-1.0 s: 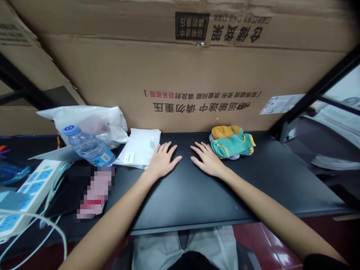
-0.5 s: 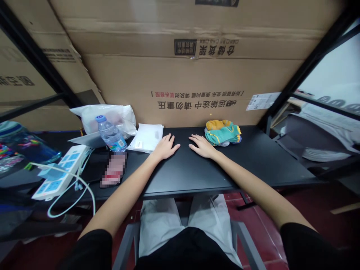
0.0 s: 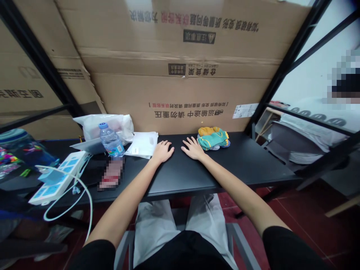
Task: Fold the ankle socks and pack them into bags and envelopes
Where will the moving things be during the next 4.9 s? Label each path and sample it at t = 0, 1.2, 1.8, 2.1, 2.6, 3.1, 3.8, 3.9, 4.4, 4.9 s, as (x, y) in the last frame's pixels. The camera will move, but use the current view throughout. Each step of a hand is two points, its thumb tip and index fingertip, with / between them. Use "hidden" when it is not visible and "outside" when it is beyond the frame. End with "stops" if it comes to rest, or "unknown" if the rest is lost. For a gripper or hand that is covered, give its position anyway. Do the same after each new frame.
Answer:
left hand: (173, 148)/(171, 144) (174, 149)/(174, 144) (174, 150)/(174, 146) (174, 149)/(174, 145) (178, 150)/(174, 143) (161, 134)/(168, 129) (179, 151)/(180, 147) (179, 153)/(181, 149) (186, 156)/(186, 152) (205, 172)/(205, 177)
right hand: (182, 148)/(183, 141) (183, 148)/(183, 142) (183, 149)/(183, 143) (183, 149)/(183, 143) (183, 148)/(182, 142) (187, 135)/(183, 133) (180, 147)/(178, 141) (179, 151)/(177, 146) (187, 140)/(183, 141) (186, 141)/(183, 141)

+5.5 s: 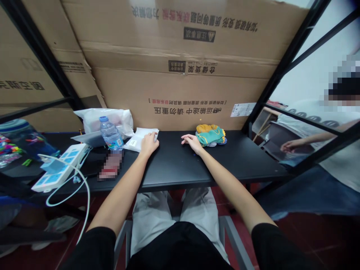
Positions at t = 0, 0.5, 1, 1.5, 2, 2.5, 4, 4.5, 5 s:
frosted plastic bag with label: (141, 139) (143, 138) (172, 148) (169, 157) (170, 163) (162, 148) (171, 144) (172, 139) (153, 141)
left hand: (160, 142)/(159, 137) (161, 135)/(160, 133) (176, 141)/(176, 140) (173, 139)/(174, 140) (176, 142)/(175, 146) (150, 130)/(151, 133) (164, 141)/(163, 137) (162, 140)/(164, 137) (152, 140)/(152, 138)
right hand: (184, 138)/(182, 138) (181, 142)/(179, 141) (177, 140)/(177, 146) (173, 150)/(183, 154) (175, 142)/(180, 149) (175, 147)/(180, 151) (180, 140)/(180, 140) (181, 138)/(180, 140) (177, 141)/(177, 143)

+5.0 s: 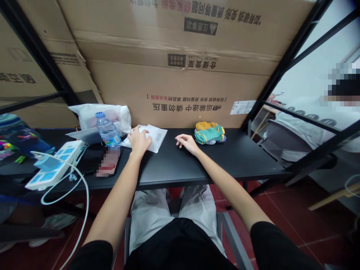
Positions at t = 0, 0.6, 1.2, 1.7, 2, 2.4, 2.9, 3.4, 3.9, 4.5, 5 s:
stack of green ankle socks with yellow trim: (210, 134) (210, 134) (206, 128) (180, 138) (176, 147) (175, 148) (175, 145) (178, 141) (177, 143) (179, 147) (180, 147)
left hand: (151, 137)/(150, 134) (169, 138)/(170, 138) (169, 136)/(171, 138) (176, 137)/(177, 138) (177, 146)/(179, 138) (174, 146)/(177, 140) (174, 141)/(176, 136) (184, 150)/(180, 151) (180, 140)/(179, 147) (174, 140)/(173, 137) (173, 140)/(175, 139)
right hand: (176, 138)/(176, 140) (187, 129)/(185, 130) (188, 130)/(189, 134) (163, 159)/(159, 159) (185, 129)/(181, 131) (187, 131)/(187, 137) (182, 139)/(178, 133) (183, 133)/(182, 133) (182, 136)/(181, 134) (181, 140)/(178, 138) (180, 140)/(178, 140)

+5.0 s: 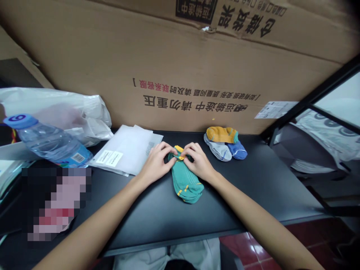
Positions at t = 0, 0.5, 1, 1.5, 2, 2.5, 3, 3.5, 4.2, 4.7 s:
left hand: (174, 158)/(177, 155) (175, 158)/(178, 149) (170, 154)/(177, 149) (171, 156)/(180, 153) (172, 154)/(177, 148) (172, 156)/(180, 153) (174, 154)/(177, 150) (168, 153)/(173, 149) (174, 155)/(179, 150) (168, 156)/(174, 151)
right hand: (185, 156)/(182, 158) (186, 157)/(180, 149) (186, 158)/(183, 159) (186, 159)/(185, 159) (185, 158)/(181, 157) (185, 159)/(180, 152) (184, 161)/(179, 160) (186, 162)/(179, 153) (185, 163)/(177, 160) (185, 165)/(181, 159)

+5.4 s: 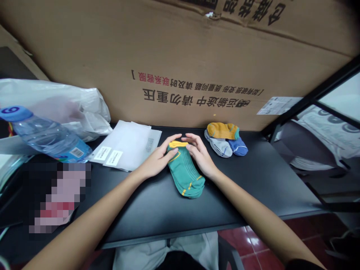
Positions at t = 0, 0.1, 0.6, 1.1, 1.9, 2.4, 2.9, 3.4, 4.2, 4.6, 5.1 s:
stack of green ankle socks with yellow trim: (184, 170) (184, 169) (184, 169) (184, 170) (185, 169) (188, 162) (187, 172) (186, 170) (188, 169) (187, 175) (186, 171)
frosted plastic bag with label: (133, 146) (133, 146) (133, 146) (133, 146) (133, 146) (135, 153) (158, 142) (157, 145) (162, 148) (167, 147) (163, 150)
left hand: (178, 150)/(181, 136) (178, 148)/(183, 141) (179, 150)/(182, 138) (181, 158)/(184, 145) (178, 148)/(178, 138) (155, 148)/(152, 147) (167, 149)/(169, 148) (170, 146)/(176, 145) (175, 158)/(181, 155) (181, 157)/(181, 156) (177, 153)/(177, 150)
right hand: (186, 146)/(186, 137) (185, 146)/(182, 140) (180, 155)/(184, 137) (177, 157)/(179, 143) (181, 150)/(177, 146) (188, 145)/(187, 139) (182, 152)/(181, 144) (179, 151)/(182, 144) (184, 145)/(187, 140) (179, 152)/(178, 150) (180, 154)/(182, 145)

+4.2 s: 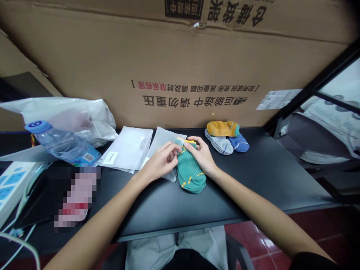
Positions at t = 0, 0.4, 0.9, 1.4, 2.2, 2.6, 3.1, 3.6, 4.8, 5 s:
stack of green ankle socks with yellow trim: (190, 167) (189, 173) (188, 170) (186, 163) (184, 156) (184, 155) stops
frosted plastic bag with label: (163, 149) (167, 148) (164, 151) (162, 152) (164, 147) (164, 148) (164, 143) (164, 142) (176, 141) (176, 142)
left hand: (176, 157)/(182, 154) (182, 156)/(182, 155) (178, 153)/(178, 150) (175, 152)/(176, 149) (170, 161)/(175, 153) (173, 160)/(163, 167) (171, 154)/(168, 162) (171, 154)/(168, 162) (175, 161)/(172, 165) (176, 165)/(173, 169)
right hand: (184, 145)/(187, 140) (180, 152)/(179, 150) (181, 154)/(183, 145) (182, 155)/(179, 146) (184, 156)/(180, 143) (186, 156)/(184, 139) (183, 152)/(180, 148) (187, 158)/(180, 149) (183, 156)/(180, 151) (184, 152)/(182, 147)

